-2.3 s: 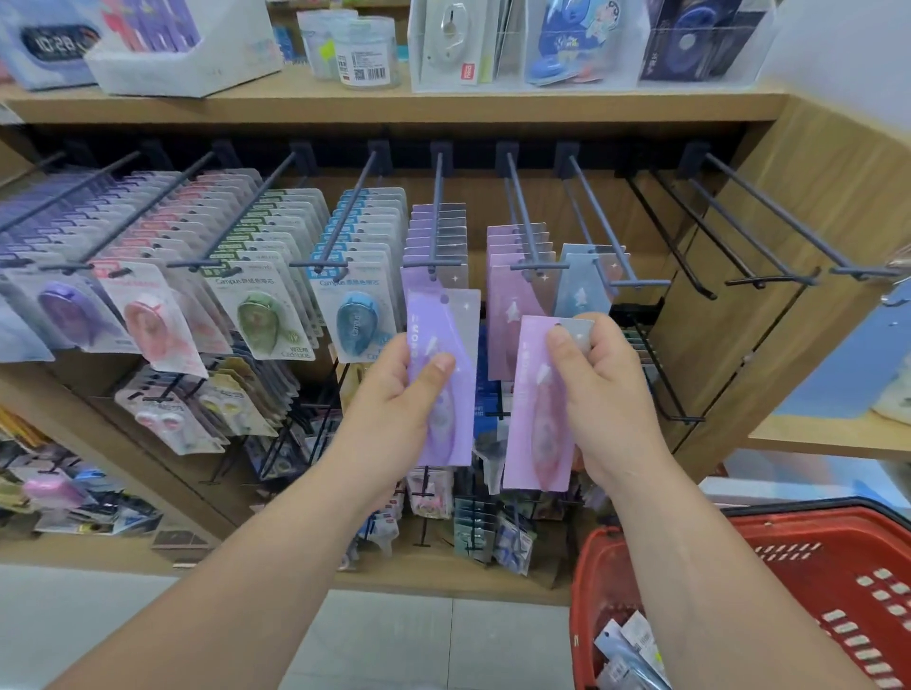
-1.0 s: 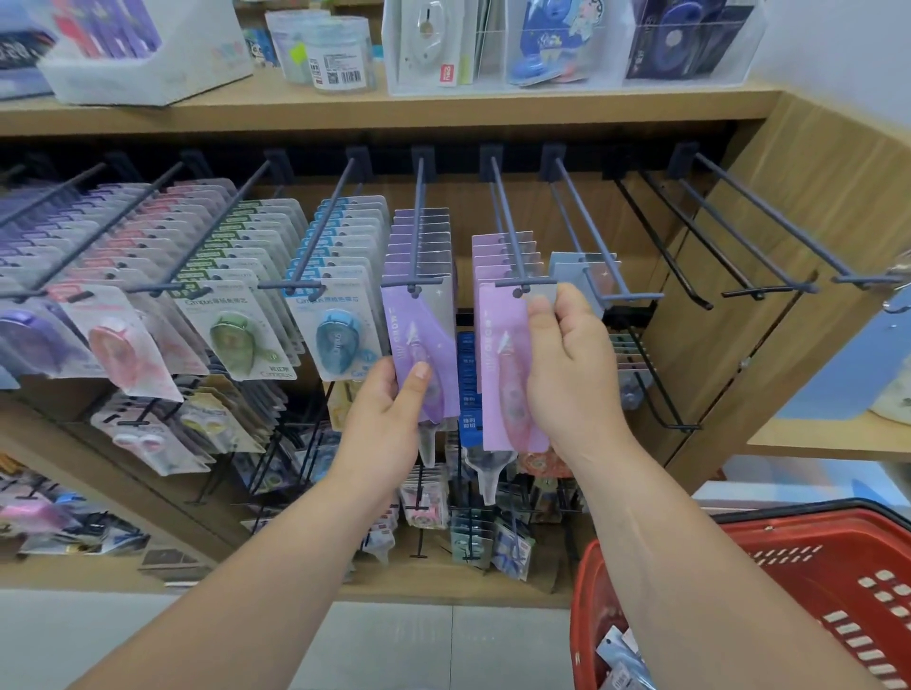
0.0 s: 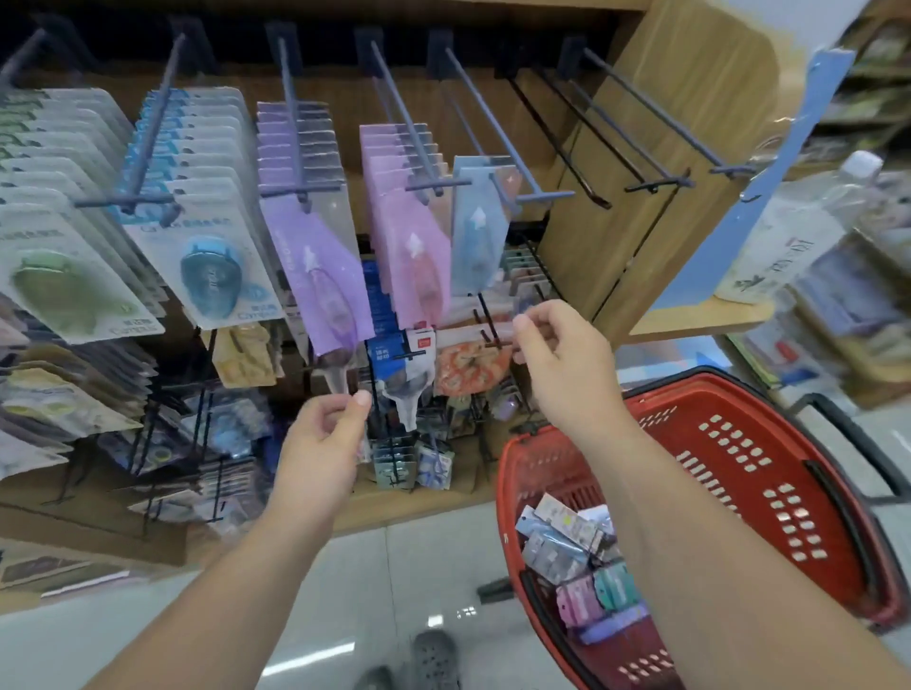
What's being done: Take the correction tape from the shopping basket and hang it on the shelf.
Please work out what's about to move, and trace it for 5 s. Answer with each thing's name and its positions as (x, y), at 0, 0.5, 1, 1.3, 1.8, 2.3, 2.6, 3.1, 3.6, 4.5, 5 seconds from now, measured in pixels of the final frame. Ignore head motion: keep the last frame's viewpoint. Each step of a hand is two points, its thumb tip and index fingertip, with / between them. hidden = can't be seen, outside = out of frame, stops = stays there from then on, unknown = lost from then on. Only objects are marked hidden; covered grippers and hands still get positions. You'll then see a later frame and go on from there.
pink correction tape pack: (569, 522) (569, 522) (569, 522) (569, 522) (591, 504) (579, 536) (570, 548) (576, 555) (555, 491) (555, 503) hidden
light blue correction tape pack: (598, 518) (598, 518) (598, 518) (598, 518) (598, 518) (598, 518) (608, 517) (604, 509) (555, 535) (560, 560) (561, 508)
light blue correction tape pack: (548, 538) (548, 538) (548, 538) (548, 538) (548, 538) (548, 538) (548, 538) (548, 538) (553, 526) (571, 523) (587, 487)
left hand: (358, 385)/(360, 397) (514, 520)/(482, 496) (554, 571)/(491, 540) (562, 573)/(490, 543) (596, 554)/(563, 533) (577, 514)/(585, 526) (570, 528)/(569, 526) (577, 534)/(565, 529) (578, 515)/(566, 510) (589, 531)/(555, 525) (582, 469)/(576, 461)
right hand: (520, 315)/(515, 329) (657, 524)/(668, 527) (628, 549)/(623, 541) (576, 537)/(582, 520) (604, 506)/(607, 505) (612, 513)/(612, 516) (625, 520)/(625, 494) (619, 516)/(618, 504) (591, 521)/(593, 525) (593, 528)/(585, 514) (627, 507)/(611, 492)

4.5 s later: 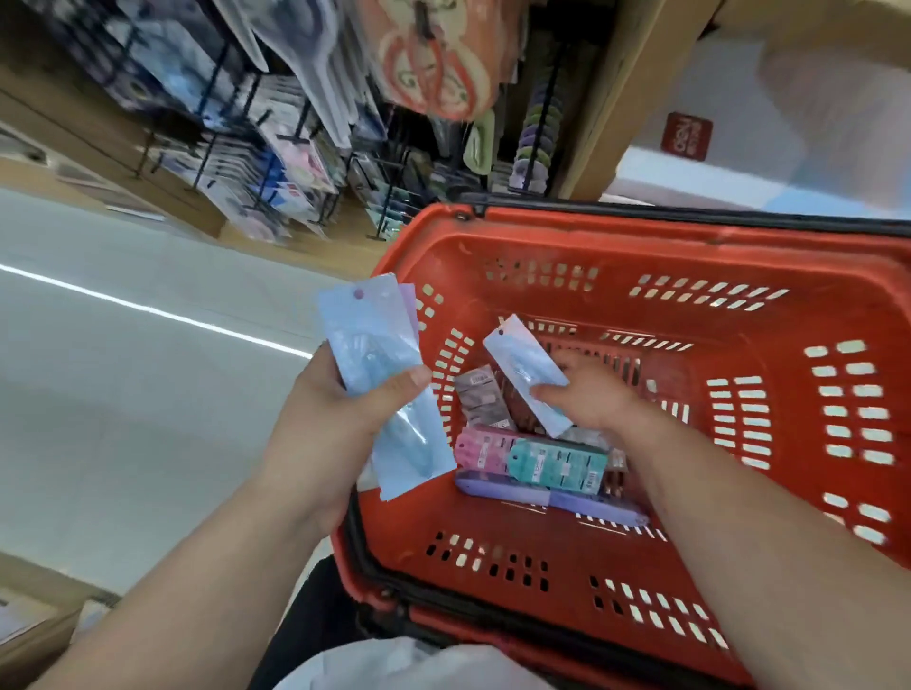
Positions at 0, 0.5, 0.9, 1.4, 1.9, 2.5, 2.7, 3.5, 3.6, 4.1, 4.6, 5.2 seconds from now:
pink correction tape pack: (410, 310) hidden hidden hidden hidden hidden hidden hidden hidden outside hidden outside
light blue correction tape pack: (387, 387) (126, 313) hidden hidden hidden hidden hidden hidden hidden hidden hidden hidden
light blue correction tape pack: (530, 374) (422, 301) outside hidden hidden hidden hidden hidden hidden hidden hidden hidden
left hand: (422, 372)/(404, 342) (311, 218)/(353, 213) outside unknown
right hand: (531, 389)/(538, 370) (398, 353)/(389, 310) outside unknown

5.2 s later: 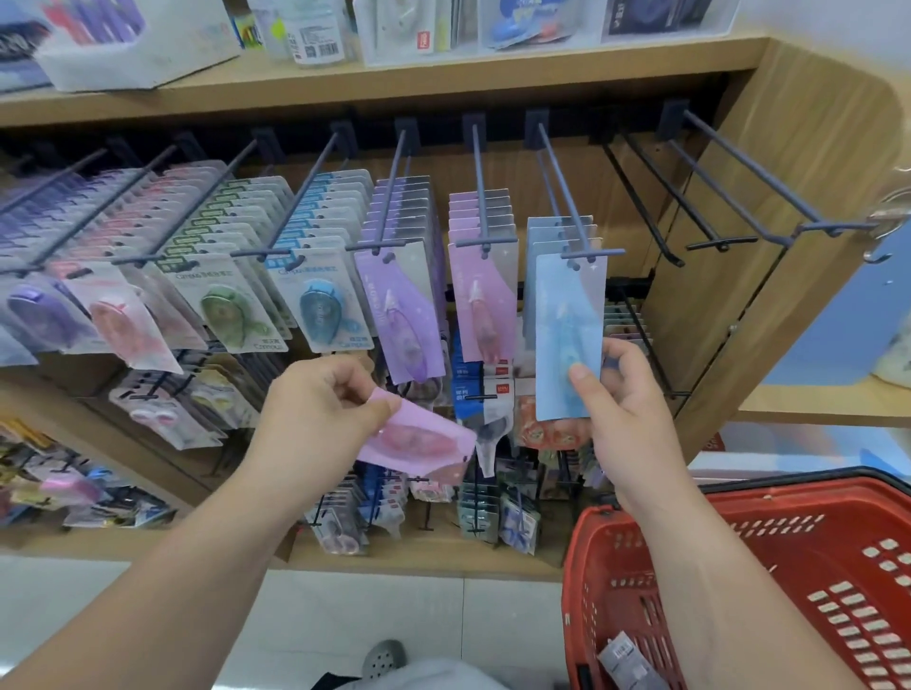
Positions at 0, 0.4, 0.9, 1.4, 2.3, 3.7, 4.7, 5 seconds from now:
pink correction tape pack: (416, 437) (401, 415) (438, 409) (475, 351) (482, 326) hidden hidden hidden
light blue correction tape pack: (569, 336) (573, 334) (574, 333) (566, 330) (561, 314) hidden hidden hidden
teal correction tape box: hidden hidden hidden hidden hidden outside (670, 637) (638, 673)
left hand: (392, 399)/(372, 415) (333, 402)/(327, 411) (396, 472)/(410, 466) (446, 410)/(455, 410) (458, 375)/(472, 370) (621, 682)/(571, 618) (686, 658)/(632, 646) (642, 666)/(629, 645)
right hand: (575, 363)/(582, 348) (577, 366)/(577, 354) (577, 362)/(575, 351) (572, 360)/(571, 347) (563, 339)/(564, 328) outside (694, 648)/(698, 643) (667, 657)/(660, 659)

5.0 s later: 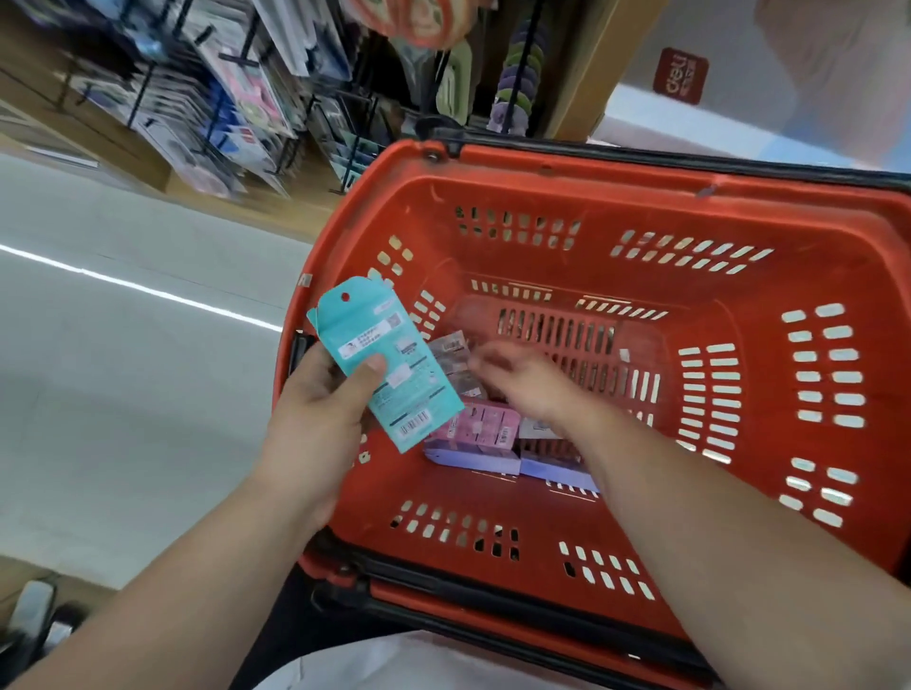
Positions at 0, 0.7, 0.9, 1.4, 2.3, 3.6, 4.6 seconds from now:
teal correction tape box: (384, 363) (410, 366) (432, 351) (371, 341) (475, 284) (204, 154) hidden
pink correction tape box: (477, 427) (519, 327) (500, 338) (421, 381) (471, 366) (171, 225) hidden
periwinkle correction tape box: (558, 474) (558, 474) (558, 474) (564, 469) (595, 305) (463, 279) hidden
periwinkle correction tape box: (473, 460) (473, 460) (473, 460) (473, 460) (533, 402) (316, 276) hidden
left hand: (381, 357)/(380, 332) (401, 351)/(404, 328) (430, 315)/(445, 310) (428, 364)/(409, 336) (489, 357)/(492, 317) (335, 306)/(287, 223) unknown
right hand: (465, 361)/(463, 361) (538, 332)/(535, 347) (522, 344)/(523, 363) (559, 475)/(577, 463) (574, 405)/(514, 340) (488, 323)/(476, 304) unknown

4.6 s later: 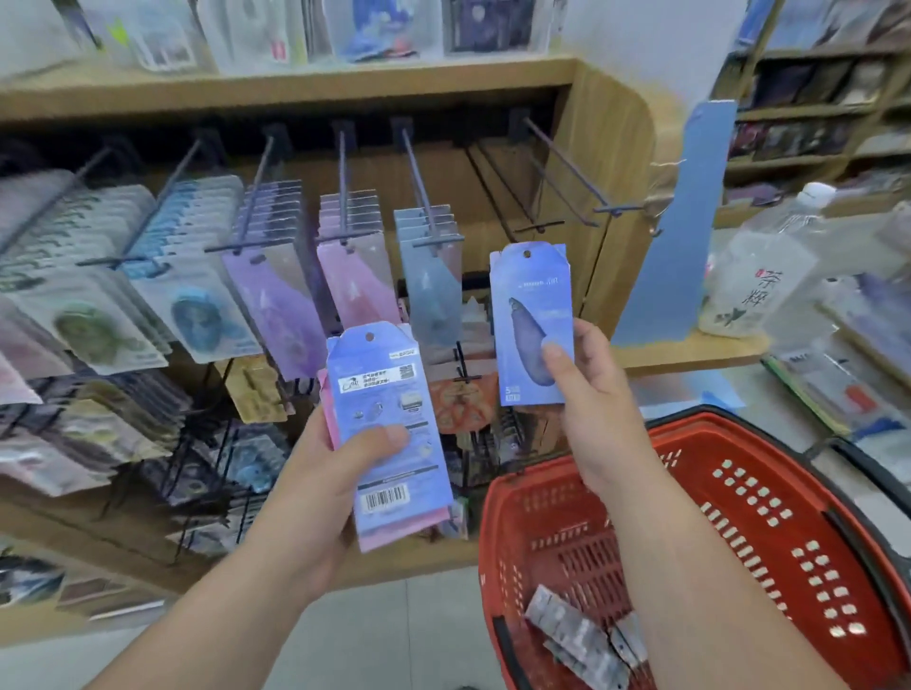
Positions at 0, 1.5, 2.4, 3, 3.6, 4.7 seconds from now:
teal correction tape box: hidden (453, 311) (426, 308) (395, 321) (463, 364) (435, 366)
pink correction tape box: (399, 532) (472, 394) (445, 395) (448, 378) (545, 360) (519, 307)
periwinkle correction tape box: (532, 324) (497, 204) stops
periwinkle correction tape box: (387, 424) (592, 356) (522, 304) (505, 281) (502, 215) (502, 215)
left hand: (404, 445)/(401, 391) (459, 366)/(457, 344) (433, 360)/(430, 342) (449, 350)/(417, 326) (457, 350)/(448, 333) (423, 346)/(416, 317)
right hand: (548, 343)/(540, 324) (566, 364)/(564, 332) (534, 292)/(526, 274) (516, 266)/(509, 265) (531, 356)/(534, 329) (522, 277)/(521, 255)

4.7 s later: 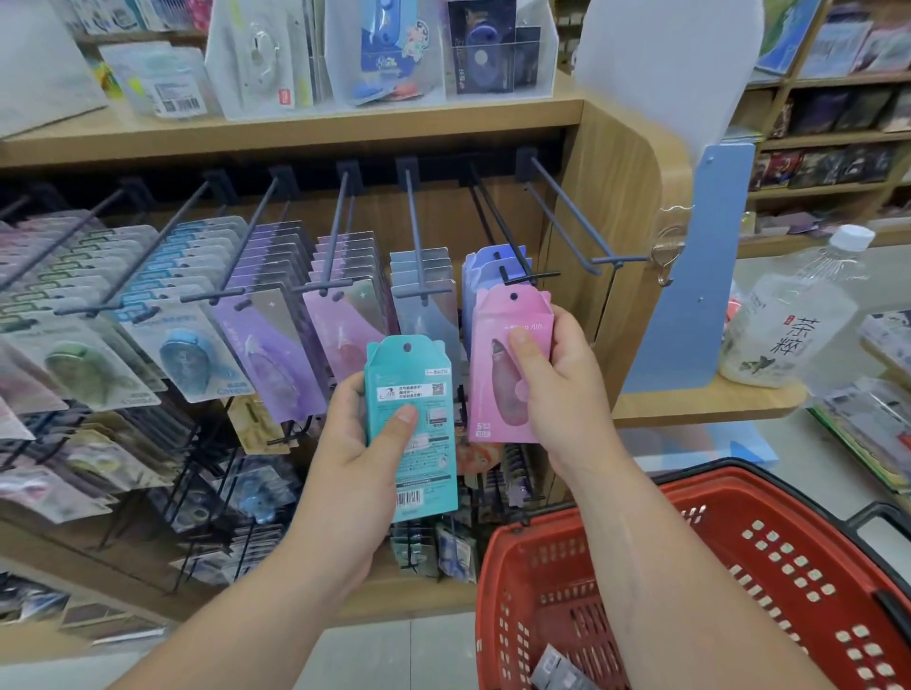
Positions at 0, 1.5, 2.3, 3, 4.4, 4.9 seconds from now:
teal correction tape box: (413, 427) (521, 375) (505, 338) (507, 324) stops
pink correction tape box: (510, 363) (496, 275) stops
bunch of grey correction tape boxes: (561, 672) (561, 672) (561, 672) (561, 672) outside outside
left hand: (405, 401)/(398, 371) (371, 294)/(361, 260) (343, 292)/(347, 269) (428, 517)/(407, 480) outside/(487, 642) outside/(494, 641)
right hand: (517, 327)/(517, 303) (504, 355)/(530, 337) (513, 324)/(523, 305) (599, 476)/(595, 478) (554, 684)/(563, 658) outside

